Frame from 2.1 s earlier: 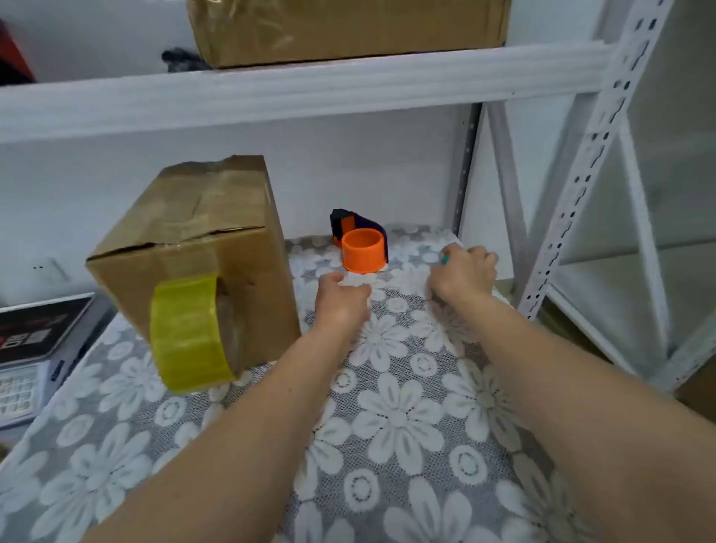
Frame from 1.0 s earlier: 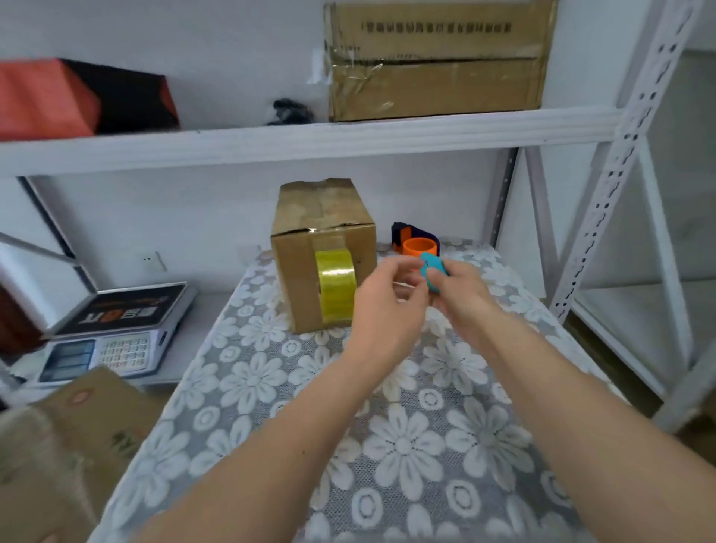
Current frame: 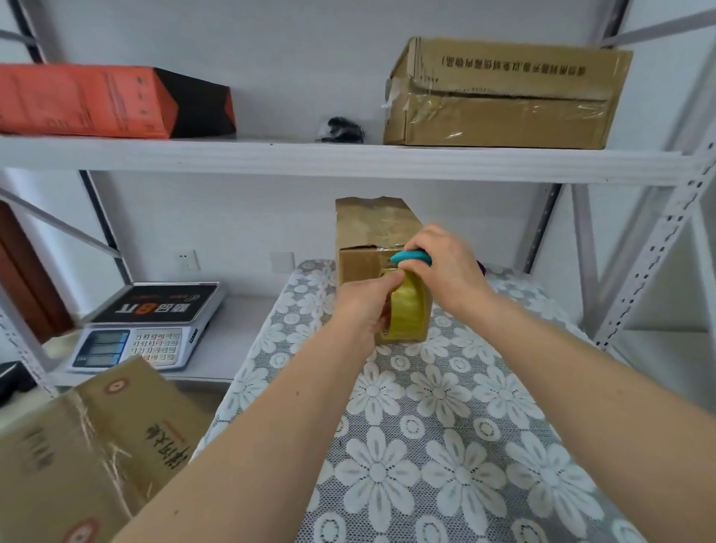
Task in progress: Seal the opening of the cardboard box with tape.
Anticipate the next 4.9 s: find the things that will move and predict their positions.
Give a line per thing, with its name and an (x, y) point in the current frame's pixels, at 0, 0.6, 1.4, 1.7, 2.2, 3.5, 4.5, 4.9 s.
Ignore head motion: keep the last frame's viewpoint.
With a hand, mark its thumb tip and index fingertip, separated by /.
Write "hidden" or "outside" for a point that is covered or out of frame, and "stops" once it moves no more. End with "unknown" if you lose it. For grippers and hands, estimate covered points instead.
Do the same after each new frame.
yellow tape roll: (405, 305) (405, 305) (403, 303) (402, 303) (403, 303) (391, 379) (379, 379) (379, 379)
small teal cutter: (411, 257) (403, 256) (400, 257) (403, 256) (412, 255) (437, 358) (438, 379) (438, 379)
left hand: (407, 277)/(400, 285) (396, 271)/(392, 277) (393, 268)/(396, 274) (394, 264)/(396, 273) (402, 262)/(398, 273) (406, 403)/(390, 385) (359, 283)/(365, 228) (348, 277)/(364, 234)
right hand: (399, 258)/(404, 258) (391, 256)/(395, 256) (391, 254)/(397, 254) (395, 253)/(401, 253) (407, 252)/(412, 253) (437, 358)/(432, 355) (399, 244)/(408, 228) (379, 244)/(400, 225)

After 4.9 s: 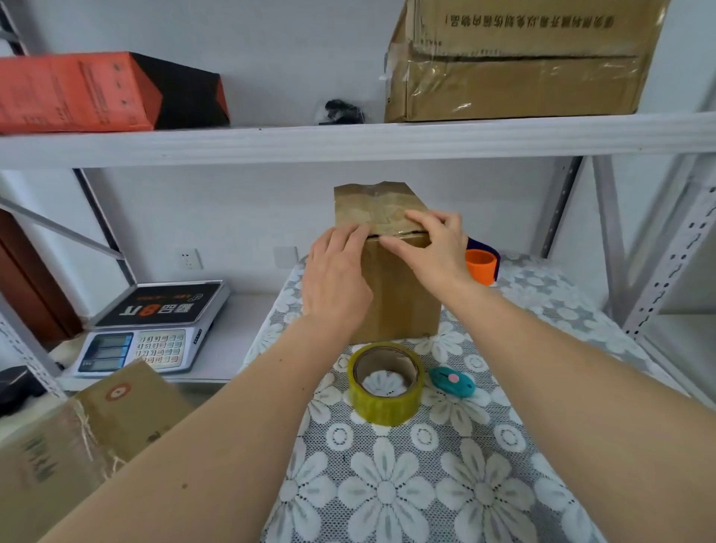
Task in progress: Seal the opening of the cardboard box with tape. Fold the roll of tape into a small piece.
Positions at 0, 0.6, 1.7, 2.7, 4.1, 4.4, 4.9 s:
yellow tape roll: (386, 384) (386, 384) (386, 384) (386, 384) (406, 369) (433, 403) (433, 416)
left hand: (347, 271)/(363, 222) (351, 263)/(362, 229) (399, 265)/(369, 231) (395, 248)/(369, 233) (430, 402)/(396, 411) (474, 416)/(434, 435) (449, 433)/(412, 392)
right hand: (381, 232)/(404, 211) (377, 252)/(406, 212) (402, 237)/(409, 217) (405, 263)/(414, 215) (457, 373)/(457, 347) (464, 388)/(448, 372) (456, 479)/(442, 448)

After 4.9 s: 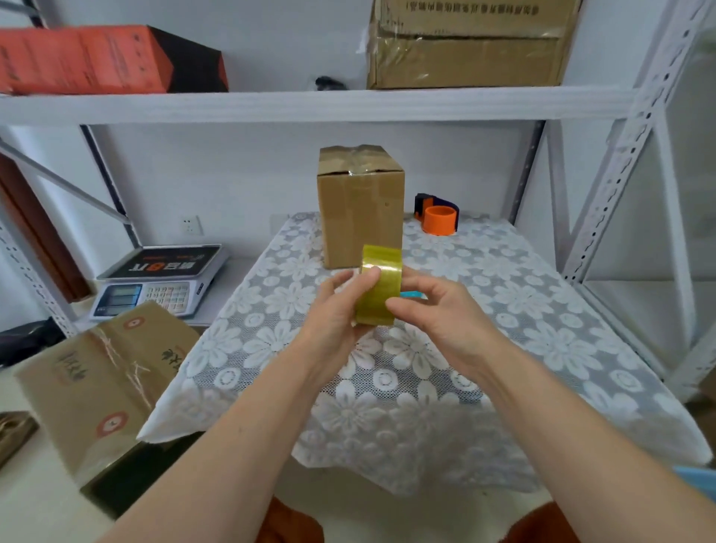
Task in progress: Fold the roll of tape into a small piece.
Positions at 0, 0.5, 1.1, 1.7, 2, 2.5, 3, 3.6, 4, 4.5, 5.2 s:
yellow tape roll: (379, 286) (382, 300) (372, 297) (384, 289) (395, 299) (394, 286) (388, 290) (389, 292) (400, 291) (385, 287) (400, 292)
left hand: (381, 274)/(367, 276) (392, 345)/(369, 268) (360, 285)/(373, 286) (389, 320)/(367, 257) (407, 332)/(380, 264) (391, 296)/(384, 283) (392, 298)/(385, 292) (387, 291)/(383, 287) (400, 325)/(397, 301) (378, 287)/(373, 283) (396, 314)/(392, 301)
right hand: (386, 307)/(378, 289) (396, 290)/(384, 293) (387, 319)/(379, 310) (394, 288)/(391, 299) (403, 279)/(396, 293) (394, 301)/(392, 292) (391, 312)/(387, 296) (393, 308)/(394, 297) (404, 276)/(409, 300) (389, 300)/(392, 292) (403, 284)/(407, 291)

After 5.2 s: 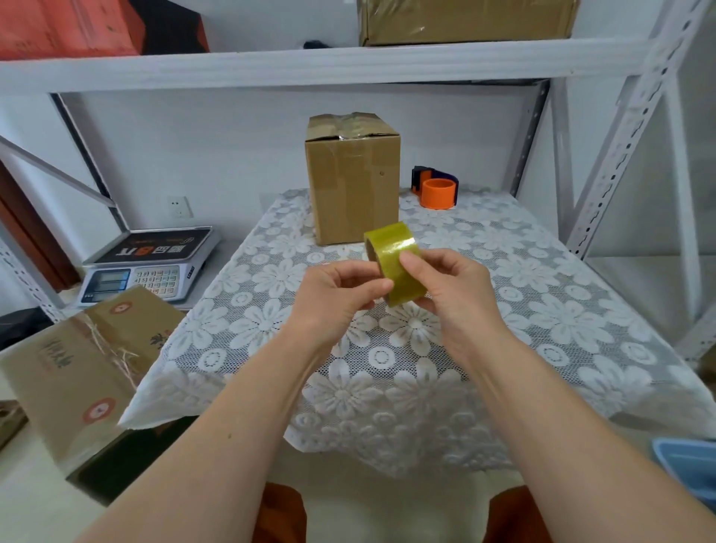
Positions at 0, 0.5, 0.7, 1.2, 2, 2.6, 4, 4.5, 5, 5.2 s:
yellow tape roll: (396, 263) (386, 266) (374, 249) (397, 249) (378, 256) (381, 262) (362, 267) (377, 276) (372, 282) (385, 272)
left hand: (391, 287)/(387, 273) (394, 276)/(387, 276) (366, 257)/(368, 261) (387, 257)/(353, 231) (372, 274)/(378, 262) (368, 265)/(365, 262) (373, 256)/(367, 277) (394, 285)/(388, 276) (353, 243)/(358, 286) (395, 304)/(379, 255)
right hand: (399, 252)/(403, 261) (396, 254)/(393, 247) (396, 258)/(421, 275) (405, 247)/(401, 265) (385, 269)/(378, 249) (390, 253)/(387, 260) (378, 267)/(368, 253) (387, 254)/(383, 272) (365, 282)/(376, 295) (379, 274)/(392, 287)

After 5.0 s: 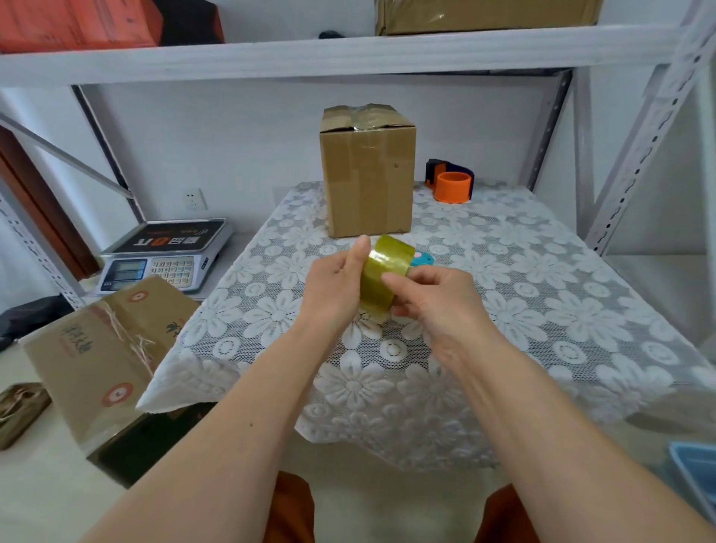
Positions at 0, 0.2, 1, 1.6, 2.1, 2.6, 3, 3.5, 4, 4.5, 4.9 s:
yellow tape roll: (385, 274) (398, 265) (400, 260) (386, 258) (380, 261) (392, 261) (391, 253) (393, 258) (391, 258) (393, 256) (395, 253)
left hand: (367, 235)/(371, 278) (408, 297)/(393, 248) (379, 276)/(369, 279) (378, 263)/(380, 273) (371, 250)/(373, 262) (385, 263)/(398, 242) (383, 271)/(399, 245) (373, 273)/(395, 249) (372, 272)/(394, 247) (374, 267)/(396, 244) (380, 259)/(393, 238)
right hand: (378, 274)/(389, 287) (392, 266)/(406, 280) (384, 265)/(398, 266) (377, 275)/(369, 258) (374, 282)/(370, 262) (396, 245)/(373, 256) (390, 247)/(378, 266) (390, 254)/(391, 271) (389, 252)/(392, 275) (390, 250)/(391, 270) (390, 249)/(388, 264)

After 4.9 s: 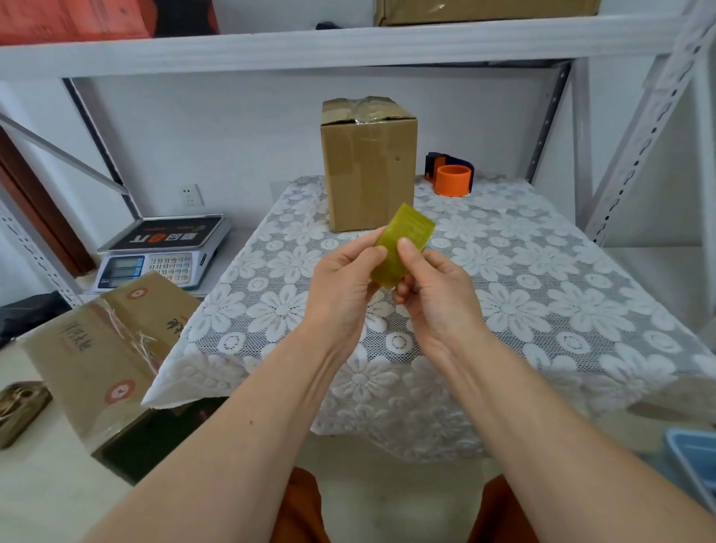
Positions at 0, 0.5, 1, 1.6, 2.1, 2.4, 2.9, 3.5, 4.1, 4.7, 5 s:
yellow tape roll: (401, 245) (398, 245) (400, 243) (397, 242) (398, 243) (396, 242) (380, 253) (376, 264) (378, 266) stops
left hand: (385, 252)/(399, 231) (382, 255)/(398, 233) (379, 256)/(398, 233) (375, 264)/(394, 235) (383, 258)/(394, 233) (383, 263)/(393, 234) (393, 270)/(390, 236) (390, 290)/(398, 258) (389, 284)/(393, 253) (390, 295)/(401, 263) (390, 290)/(395, 260)
right hand: (396, 241)/(394, 257) (394, 242)/(396, 262) (398, 241)/(396, 258) (395, 240)/(394, 257) (394, 240)/(394, 257) (391, 240)/(390, 252) (413, 232)/(417, 222) (386, 266)/(389, 268) (388, 263)/(389, 252) (391, 263)/(393, 268) (390, 264)/(389, 254)

